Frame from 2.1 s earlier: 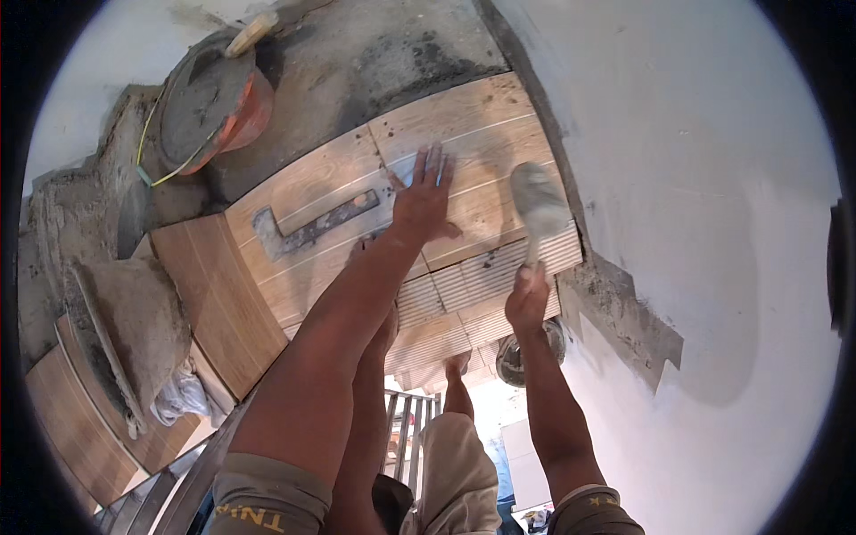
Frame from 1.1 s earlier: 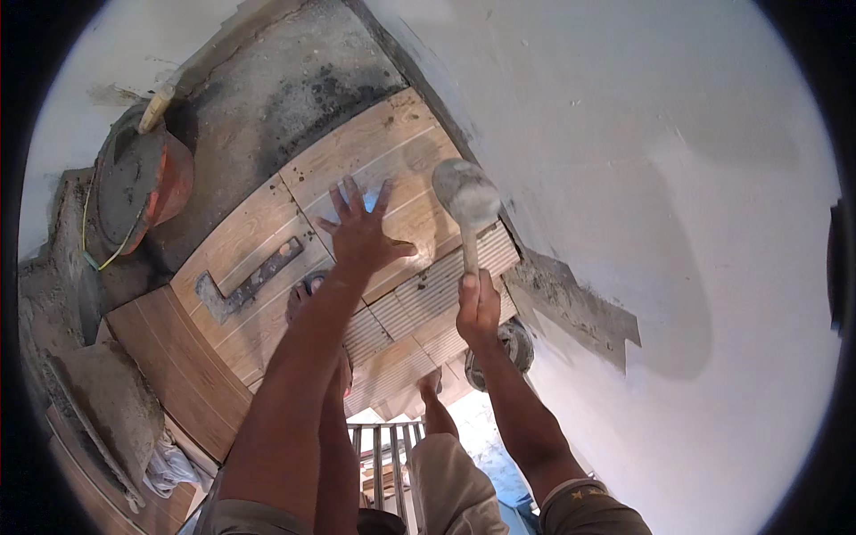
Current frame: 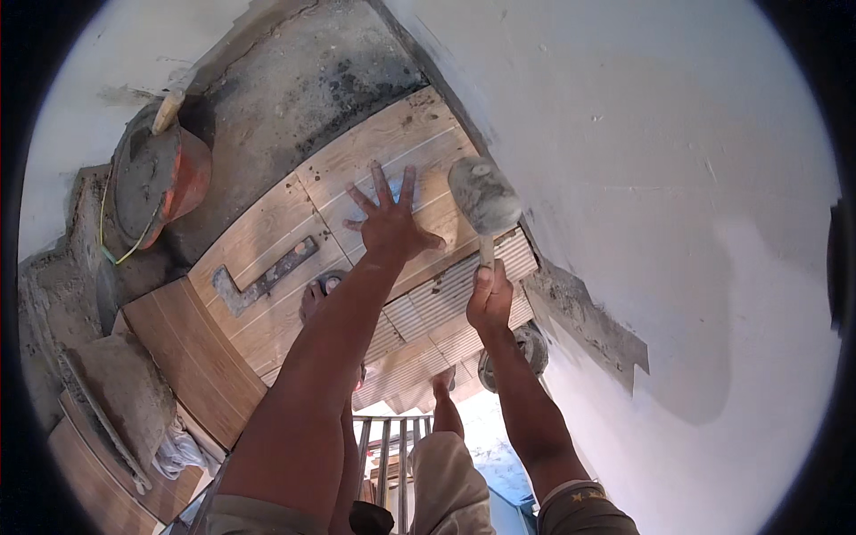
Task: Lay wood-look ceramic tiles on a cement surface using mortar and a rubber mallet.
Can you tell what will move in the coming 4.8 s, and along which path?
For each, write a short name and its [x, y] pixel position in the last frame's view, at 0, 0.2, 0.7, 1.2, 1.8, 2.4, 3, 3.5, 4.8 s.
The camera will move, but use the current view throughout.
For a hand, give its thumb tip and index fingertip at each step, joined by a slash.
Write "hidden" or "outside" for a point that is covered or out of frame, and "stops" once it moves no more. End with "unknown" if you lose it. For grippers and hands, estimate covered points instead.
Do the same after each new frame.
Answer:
rubber mallet with wooden handle: [484, 214] [484, 196] [490, 176] [472, 160] [421, 121] [402, 150] [394, 134] [405, 124] [494, 285]
right hand: [479, 264]/[478, 266] [485, 268]/[481, 272] [491, 251]/[487, 250] [484, 232]/[486, 234] [444, 192]/[452, 189] [436, 192]/[449, 191] [439, 200]/[448, 197] [449, 193]/[460, 195] [484, 343]/[486, 348]

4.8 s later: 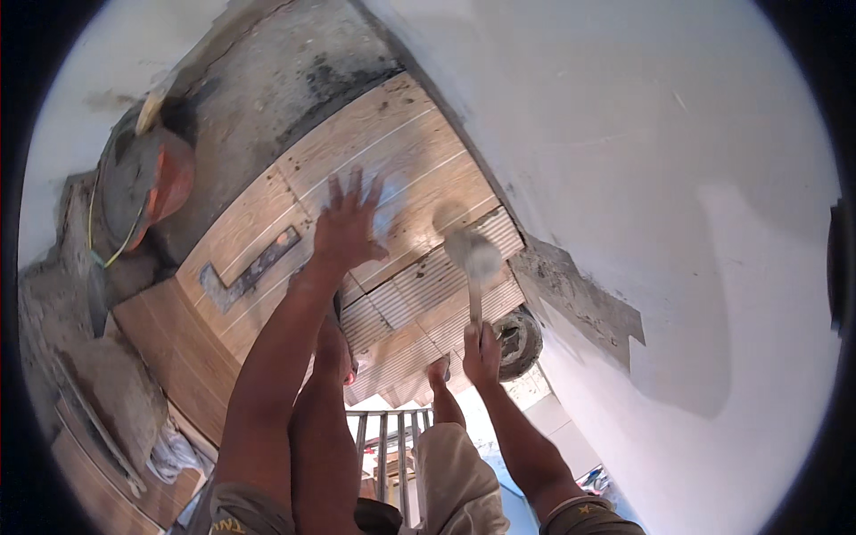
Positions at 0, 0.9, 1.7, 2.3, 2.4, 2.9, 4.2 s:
rubber mallet with wooden handle: [473, 266] [473, 303] stops
left hand: [380, 256]/[380, 180] [358, 299]/[352, 217] unknown
right hand: [468, 327]/[471, 332] [449, 318]/[448, 329] [445, 274]/[462, 265] [449, 282]/[458, 265] [458, 283]/[463, 269] [461, 266]/[466, 257] [364, 271]/[361, 268]

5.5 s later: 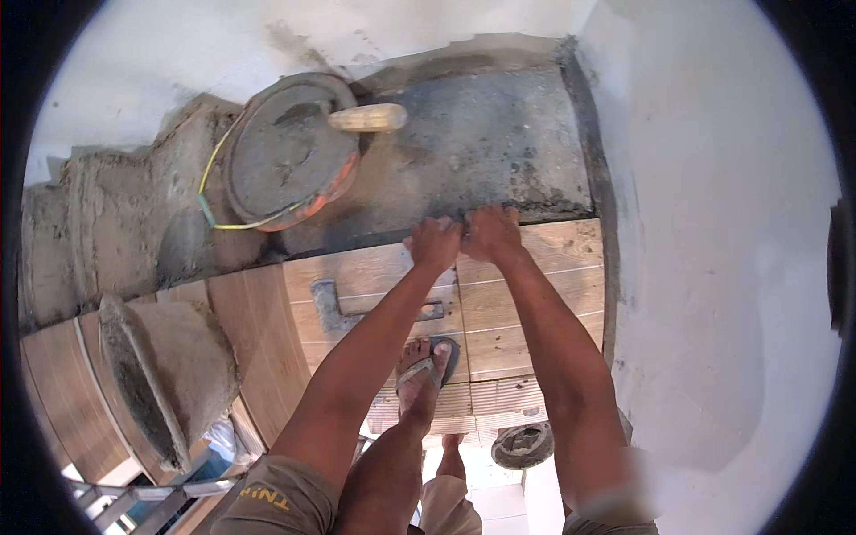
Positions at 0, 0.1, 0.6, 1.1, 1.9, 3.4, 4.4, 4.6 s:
wood-look ceramic tile: [531, 297] [543, 299] [544, 300] [541, 303] [548, 374] [475, 213] [475, 221] [464, 173]
trowel with wooden handle: [354, 119] [354, 119] [354, 119] [354, 119] [354, 119] [354, 119] [408, 87] [649, 250]
left hand: [458, 234]/[451, 233] [465, 233]/[459, 236] [461, 238]/[465, 253] [460, 245]/[466, 263] [486, 399]/[476, 386] [387, 253]/[369, 233] [389, 249]/[379, 228] [372, 209]/[356, 192]
right hand: [465, 235]/[474, 228] [474, 237]/[484, 230] [474, 241]/[482, 230] [577, 245]/[587, 230] [629, 377]/[645, 361] [565, 193]/[569, 175] [452, 122]/[468, 120] [614, 339]/[622, 314]

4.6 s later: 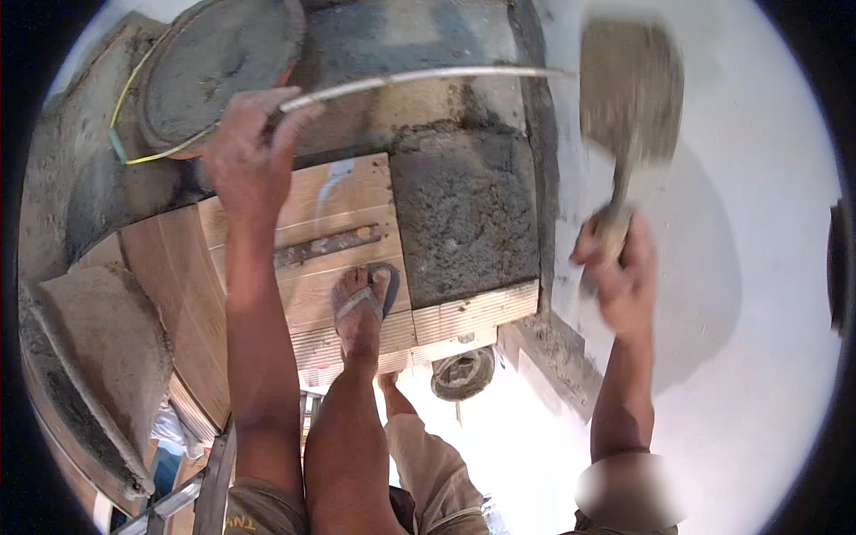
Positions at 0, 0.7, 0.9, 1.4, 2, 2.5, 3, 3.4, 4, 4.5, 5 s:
wood-look ceramic tile: [421, 79] [440, 90] [438, 91] [435, 87] [436, 78] [433, 71] [433, 73] [429, 72] [431, 67] [427, 78] [427, 70]
trowel with wooden handle: [623, 160] [465, 309] [488, 302] [546, 283] [545, 221] [546, 169] [538, 295] [531, 213] [506, 260] [497, 230] [513, 137]
left hand: [315, 114]/[297, 94] [309, 117]/[299, 101] [310, 113]/[299, 97] [312, 107]/[297, 91] [314, 101]/[294, 82] [311, 94]/[293, 77] [312, 96]/[294, 79] [312, 94]/[294, 77] [315, 86]/[293, 73] [316, 98]/[295, 81] [321, 88]/[298, 72]
right hand: [588, 243]/[588, 222] [494, 353]/[493, 332] [522, 342]/[519, 324] [568, 318]/[571, 315] [567, 231]/[567, 233] [583, 197]/[583, 198] [558, 329]/[554, 310] [563, 240]/[555, 227] [540, 282]/[546, 280] [530, 242]/[526, 239] [555, 181]/[562, 175]

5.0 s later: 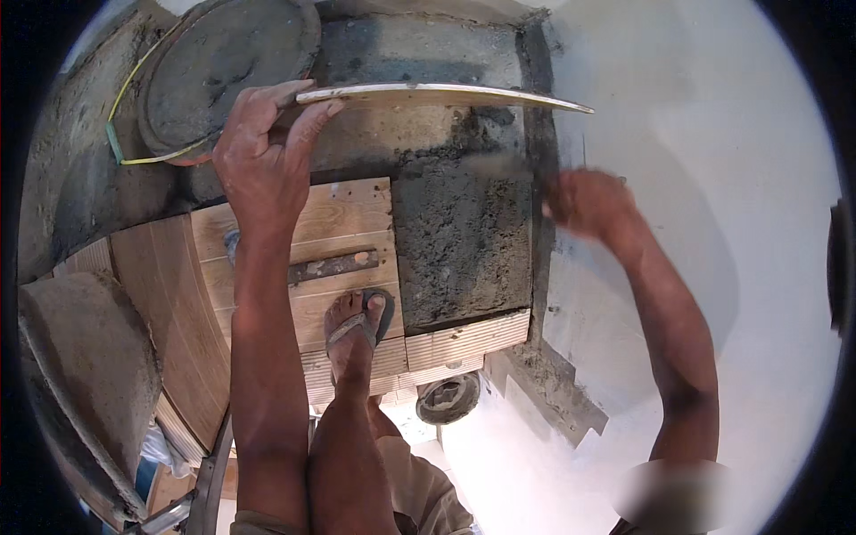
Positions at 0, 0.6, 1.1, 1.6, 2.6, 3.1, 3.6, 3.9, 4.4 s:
wood-look ceramic tile: [444, 96] [445, 91] [443, 88] [433, 84] [379, 64] [388, 66] [485, 203] [487, 242] [475, 259]
trowel with wooden handle: [515, 167] [454, 291] [461, 174] [527, 197] [510, 96] stops
left hand: [334, 104]/[311, 84] [335, 97]/[312, 82] [338, 97]/[314, 85] [325, 95]/[303, 82] [286, 113]/[272, 107] [266, 116]/[256, 110] [334, 177]/[327, 175] [369, 214]/[355, 222] [376, 235]/[362, 240]
right hand: [552, 211]/[558, 205] [484, 301]/[488, 301] [489, 186]/[495, 180] [532, 219]/[546, 215] [478, 1]/[485, 1] [508, 5]/[503, 7] [592, 168]/[586, 182] [576, 217]/[573, 225] [562, 231]/[566, 235]

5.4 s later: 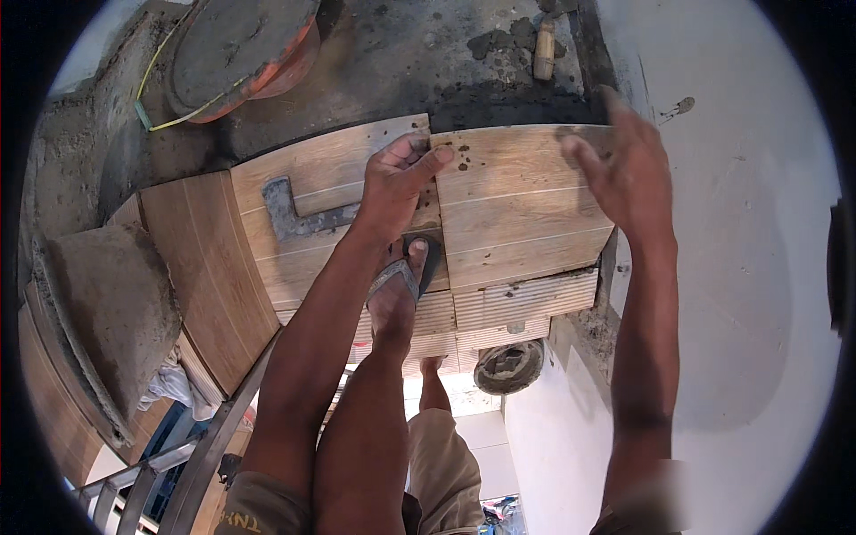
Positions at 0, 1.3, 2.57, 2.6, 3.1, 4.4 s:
left hand: [448, 152]/[446, 145] [442, 126]/[443, 137] [442, 159]/[427, 130] [440, 159]/[425, 131] [488, 254]/[484, 186] [456, 330]/[499, 282]
right hand: [585, 137]/[625, 109] [553, 119]/[568, 111] [441, 220]/[462, 182] [442, 215]/[464, 177] [550, 168]/[604, 141] [552, 331]/[539, 312]

